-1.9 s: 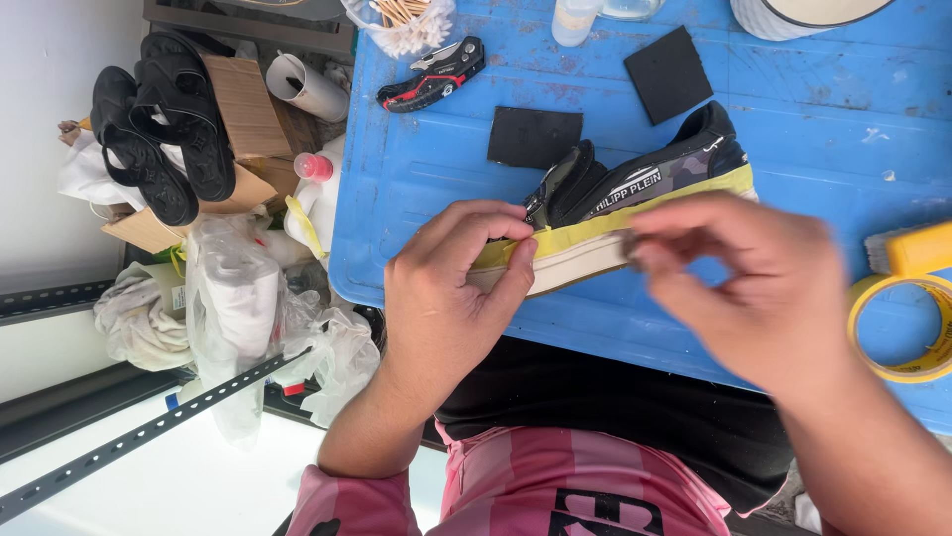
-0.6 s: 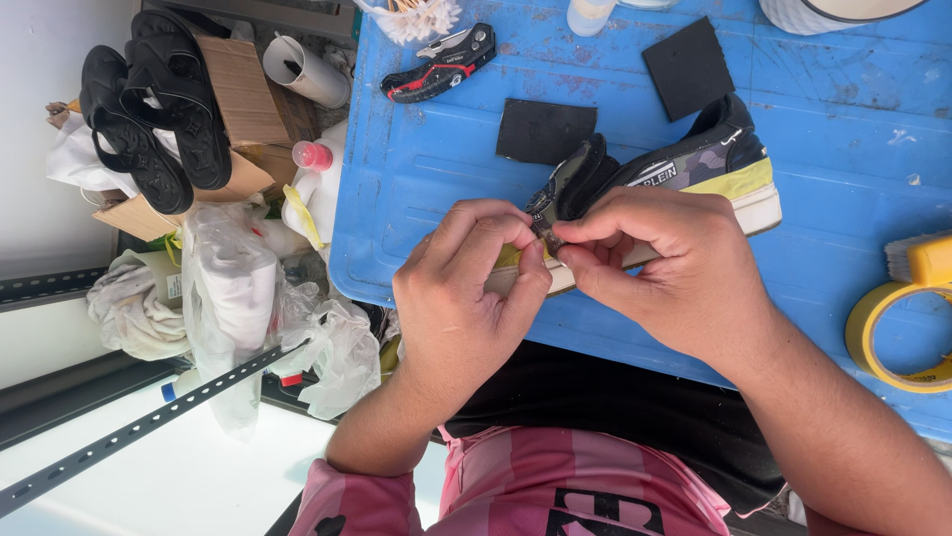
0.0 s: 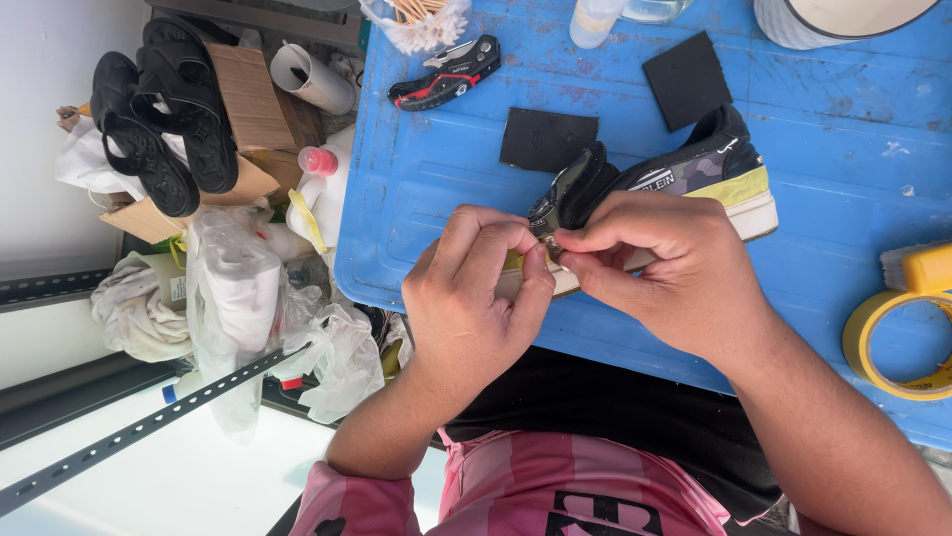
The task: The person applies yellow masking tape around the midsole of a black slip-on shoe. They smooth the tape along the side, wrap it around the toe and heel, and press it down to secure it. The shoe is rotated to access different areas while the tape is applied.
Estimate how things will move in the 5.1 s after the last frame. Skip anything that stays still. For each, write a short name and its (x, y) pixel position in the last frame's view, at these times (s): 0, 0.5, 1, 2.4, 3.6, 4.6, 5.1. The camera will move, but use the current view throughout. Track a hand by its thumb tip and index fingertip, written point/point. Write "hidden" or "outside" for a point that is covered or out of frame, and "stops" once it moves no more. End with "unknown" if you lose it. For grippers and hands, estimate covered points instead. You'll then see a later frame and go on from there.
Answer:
black camouflage slip-on shoe: (613, 205) (613, 209) (613, 208) (607, 227) (611, 232) (619, 235) (619, 236)
small metal razor blade: (553, 246) (560, 255) (559, 258) (626, 289) (595, 271) (574, 275) (576, 273)
left hand: (536, 255)/(526, 252) (535, 253)/(523, 254) (532, 251)/(521, 252) (515, 261)/(496, 258) (548, 276)/(546, 257) (540, 266)/(546, 244) (530, 261)/(536, 242)
right hand: (569, 266)/(564, 242) (579, 263)/(566, 244) (578, 261)/(565, 242) (632, 283)/(627, 279) (603, 278)/(616, 259) (579, 276)/(590, 261) (579, 278)/(587, 258)

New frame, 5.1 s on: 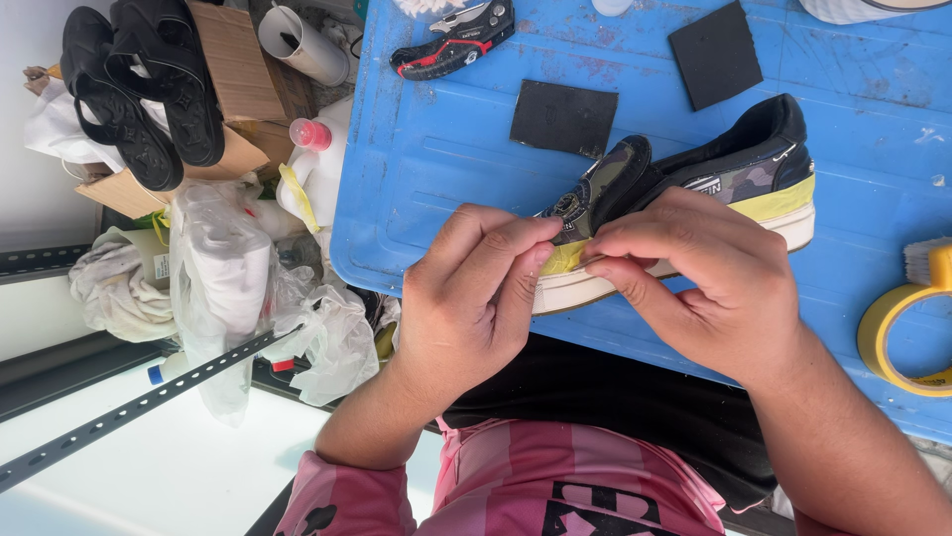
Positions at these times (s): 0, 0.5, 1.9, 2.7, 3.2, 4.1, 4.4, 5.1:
black camouflage slip-on shoe: (637, 220) (631, 222) (650, 221) stops
small metal razor blade: (589, 259) (559, 254) (625, 253) (628, 248) (656, 243) (648, 244) (648, 245) (655, 252)
left hand: (540, 245)/(548, 225) (520, 239)/(496, 231) (585, 256)/(578, 235) (572, 254)/(578, 234) (581, 257)/(577, 242) (607, 255)/(582, 249) (601, 262)/(586, 247) (593, 254)/(593, 238)
right hand: (592, 265)/(601, 243) (567, 262)/(571, 233) (640, 258)/(649, 238) (645, 263)/(646, 233) (674, 252)/(684, 228) (663, 247)/(668, 231) (659, 257)/(669, 238) (645, 263)/(634, 250)

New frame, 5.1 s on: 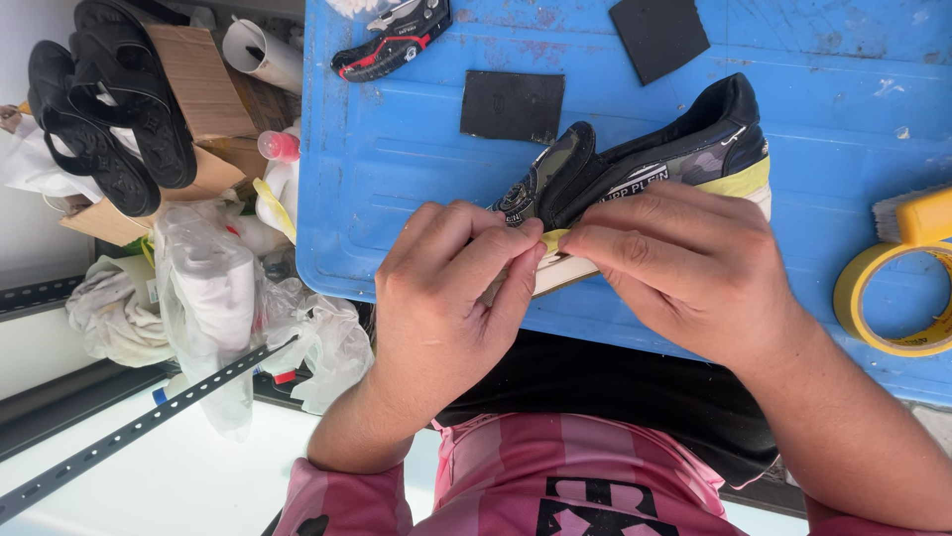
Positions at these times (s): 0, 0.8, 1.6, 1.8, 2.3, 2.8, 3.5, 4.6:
small metal razor blade: (602, 237) (613, 242) (650, 230) (640, 236) (628, 234) (650, 230) (637, 239) hidden
left hand: (539, 246)/(534, 229) (565, 268)/(554, 207) (565, 258)/(562, 210) (562, 256)/(558, 209) (556, 260)/(554, 211) (545, 252)/(563, 208) (546, 253)/(564, 203) (541, 248)/(559, 201)
right hand: (595, 249)/(578, 237) (628, 241)/(625, 227) (663, 228)/(671, 214) (660, 235)/(660, 218) (637, 236)/(641, 217) (657, 225)/(670, 208) (668, 241)/(661, 220) (669, 243)/(665, 221)

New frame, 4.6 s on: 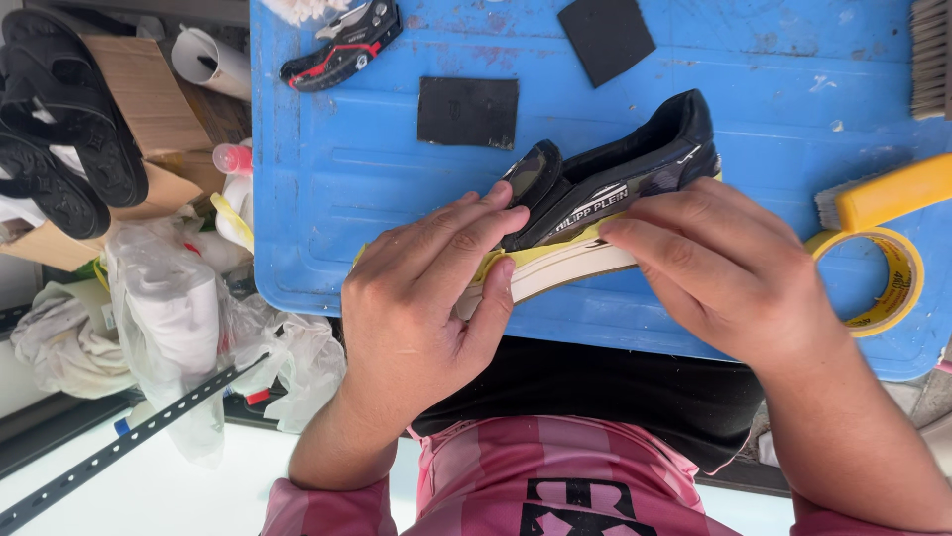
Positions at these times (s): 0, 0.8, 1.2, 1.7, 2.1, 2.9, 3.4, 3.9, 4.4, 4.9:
black camouflage slip-on shoe: (553, 220) (550, 224) (549, 221) (549, 222) (550, 221) (549, 217) (558, 231) (552, 240) (546, 179) (547, 181)
yellow masking tape roll: (867, 280) (867, 280) (867, 280) (867, 280) (867, 280) (867, 280) (867, 280) (867, 280) (867, 280) (901, 268)
small metal razor blade: hidden hidden (639, 223) (611, 238) (621, 223) (625, 225) (714, 226) (722, 248) outside hidden
left hand: (501, 257)/(515, 209) (505, 258)/(519, 210) (507, 256)/(519, 210) (507, 257)/(519, 207) (509, 257)/(520, 206) (509, 255)/(518, 206) (489, 262)/(521, 216) (462, 260)/(486, 224) (489, 198)/(479, 152) (667, 335)/(687, 301)
right hand: (628, 244)/(621, 223) (641, 240)/(643, 215) (644, 219)/(657, 202) (629, 236)/(628, 223) (635, 230)/(637, 209) (625, 223)/(633, 205) (711, 223)/(729, 209) (726, 253)/(720, 237) outside (829, 317)/(893, 359)

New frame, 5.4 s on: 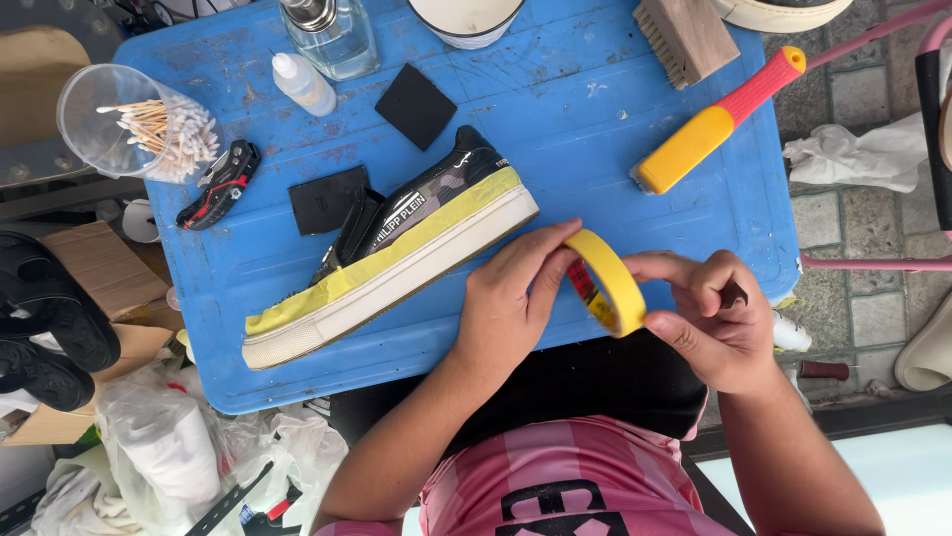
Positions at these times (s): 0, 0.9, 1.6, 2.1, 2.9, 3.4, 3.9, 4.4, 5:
yellow masking tape roll: (602, 281) (638, 270) (645, 262) (654, 253) (618, 271) (616, 263) (626, 262) (611, 276) (621, 267)
left hand: (571, 251)/(574, 218) (609, 304)/(619, 246) (592, 266)/(589, 224) (624, 305)/(627, 264) (600, 299)/(589, 286) (590, 293)/(590, 287) (602, 297)/(583, 296) (602, 304)/(596, 295) (598, 297)/(592, 294)
right hand: (654, 317)/(702, 305) (658, 318)/(722, 294) (667, 316)/(725, 314) (653, 314)/(711, 333) (625, 317)/(661, 330) (620, 311)/(654, 328) (623, 311)/(657, 325) (626, 313)/(659, 329) (632, 311)/(664, 327)

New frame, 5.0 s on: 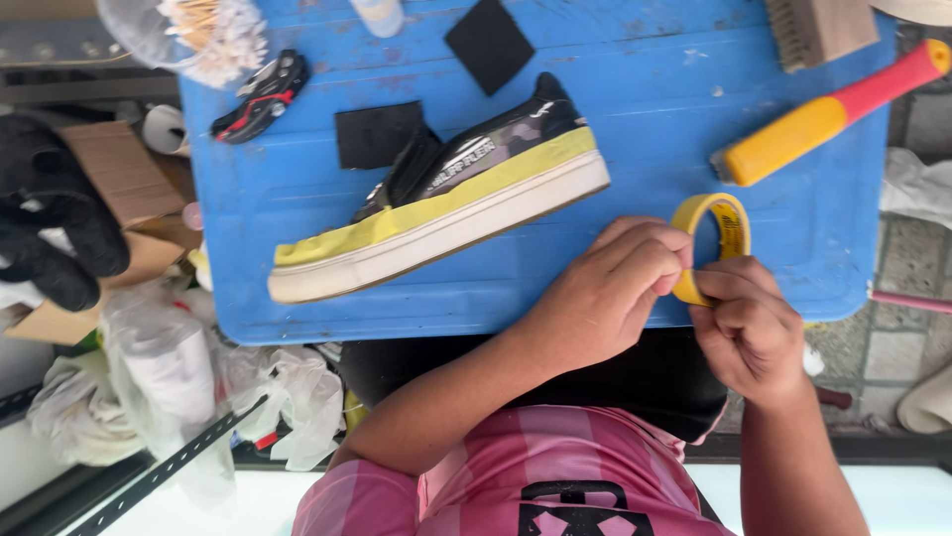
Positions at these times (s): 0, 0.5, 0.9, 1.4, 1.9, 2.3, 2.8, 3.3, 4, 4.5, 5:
yellow masking tape roll: (711, 247) (704, 248) (701, 247) (694, 247) (697, 252) (697, 249) (688, 256) (690, 222) (679, 219) (682, 222) (676, 230)
left hand: (665, 279)/(664, 274) (659, 279)/(646, 284) (667, 275)/(662, 256) (646, 276)/(638, 268) (655, 270)/(651, 266) (629, 298)/(628, 287) (642, 290)/(638, 272) (621, 318)/(612, 308) (601, 318)/(569, 274) (634, 264)/(612, 240) (632, 268)/(600, 249)
right hand: (689, 301)/(725, 322) (685, 297)/(723, 319) (680, 299)/(716, 321) (674, 312)/(695, 320) (672, 304)/(704, 326) (674, 302)/(721, 322) (665, 306)/(710, 329) (658, 282)/(711, 280) (639, 275)/(696, 281) (638, 270)/(698, 290) (644, 275)/(708, 312)

